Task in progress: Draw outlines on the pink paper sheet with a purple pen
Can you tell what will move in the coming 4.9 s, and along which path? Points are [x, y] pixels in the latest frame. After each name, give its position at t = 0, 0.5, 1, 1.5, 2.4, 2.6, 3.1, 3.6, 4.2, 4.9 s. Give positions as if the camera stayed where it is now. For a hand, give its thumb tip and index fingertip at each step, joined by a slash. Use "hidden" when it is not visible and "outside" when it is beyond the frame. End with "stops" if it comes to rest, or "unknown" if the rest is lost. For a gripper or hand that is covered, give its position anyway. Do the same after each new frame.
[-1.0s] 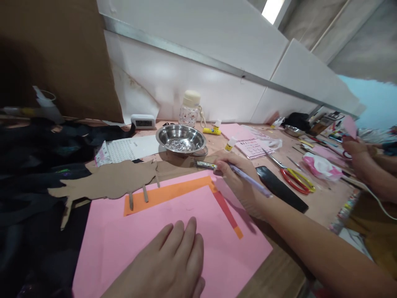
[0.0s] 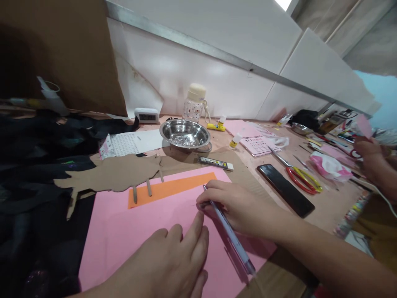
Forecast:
purple pen: [228, 230] [220, 219] [224, 211] [238, 186] [236, 186] [236, 186] [232, 187] stops
small grey eraser: [201, 206] hidden hidden hidden [213, 167] stops
right hand: [207, 205]/[200, 212] [211, 201]/[202, 207] [211, 188]/[205, 192] [213, 167]/[198, 170] [198, 190]/[212, 194] [199, 191]/[212, 195] [196, 194]/[210, 197] [197, 193]/[210, 196] [197, 192]/[210, 196] [195, 195]/[209, 198]

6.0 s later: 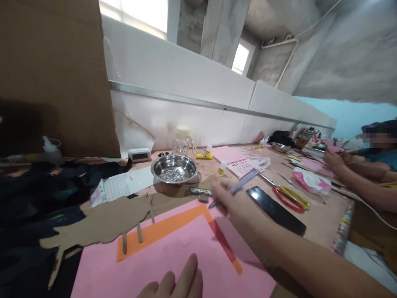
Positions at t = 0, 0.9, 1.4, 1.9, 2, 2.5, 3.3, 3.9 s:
purple pen: [236, 188] [234, 228] [229, 236] [225, 225] [224, 225] [220, 225] [218, 227] [221, 224]
right hand: [209, 182]/[219, 197] [200, 210]/[196, 212] [192, 232]/[198, 229] [188, 233]/[202, 236] [186, 234]/[202, 237] [179, 238]/[196, 239] [180, 239]/[196, 240] [186, 234]/[198, 239]

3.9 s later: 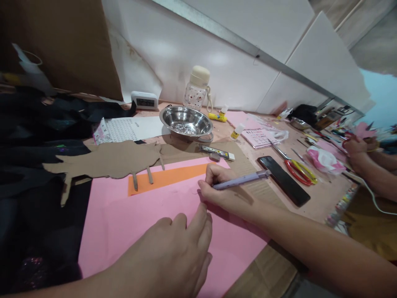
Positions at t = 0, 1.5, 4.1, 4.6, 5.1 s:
purple pen: [238, 180] [239, 180] [253, 182] [250, 179] [248, 175]
cardboard animal cutout: [113, 161] [113, 161] hidden [132, 160] [141, 124]
right hand: [197, 184]/[210, 190] [200, 181]/[212, 187] [221, 158]/[217, 161] [224, 155]/[218, 159] [224, 152]/[217, 159]

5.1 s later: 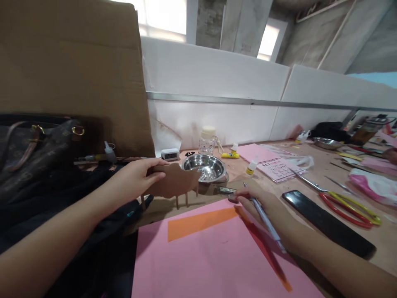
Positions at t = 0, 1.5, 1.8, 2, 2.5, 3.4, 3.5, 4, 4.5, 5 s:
purple pen: [265, 219] [254, 218] [247, 213] [248, 218] [268, 253] [264, 266] [269, 268] [263, 268] [260, 262] [264, 270]
cardboard animal cutout: [171, 181] [188, 181] stops
small grey eraser: [233, 198] hidden hidden hidden [235, 232] [229, 244] [234, 245] [230, 243] [230, 237] [232, 241]
left hand: [166, 175]/[169, 169] [222, 277]/[222, 282] outside/[232, 281] outside/[233, 284] outside/[241, 277] outside/[243, 277] outside/[243, 278] outside/[242, 279] outside/[241, 277] outside/[242, 277]
right hand: [237, 196]/[233, 203] [236, 203]/[232, 202] [233, 202]/[230, 200] [230, 205]/[229, 202] [242, 240]/[235, 247] [235, 253]/[230, 257] [236, 250]/[232, 257] [238, 249]/[232, 257] [240, 245]/[238, 258] [244, 245]/[238, 256]

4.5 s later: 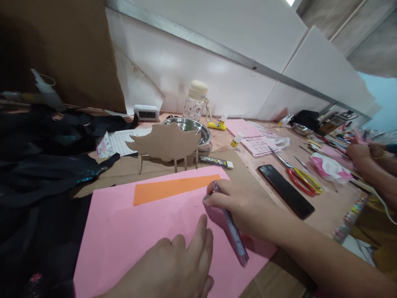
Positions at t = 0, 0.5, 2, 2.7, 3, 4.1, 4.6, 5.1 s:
purple pen: [231, 223] [233, 229] [228, 234] [227, 217] [225, 221] [259, 188] [229, 191] [230, 187]
small grey eraser: [205, 201] [206, 205] [200, 212] [207, 195] [205, 198] hidden hidden hidden
left hand: [208, 273]/[210, 234] [205, 270]/[211, 233] [192, 272]/[203, 245] [206, 273]/[208, 236] [208, 270]/[209, 235] unknown
right hand: [214, 209]/[210, 220] [218, 209]/[211, 218] [204, 218]/[204, 228] [214, 204]/[212, 216] [212, 209]/[208, 219] [228, 168]/[215, 184] [189, 197]/[205, 194] [191, 194]/[208, 196]

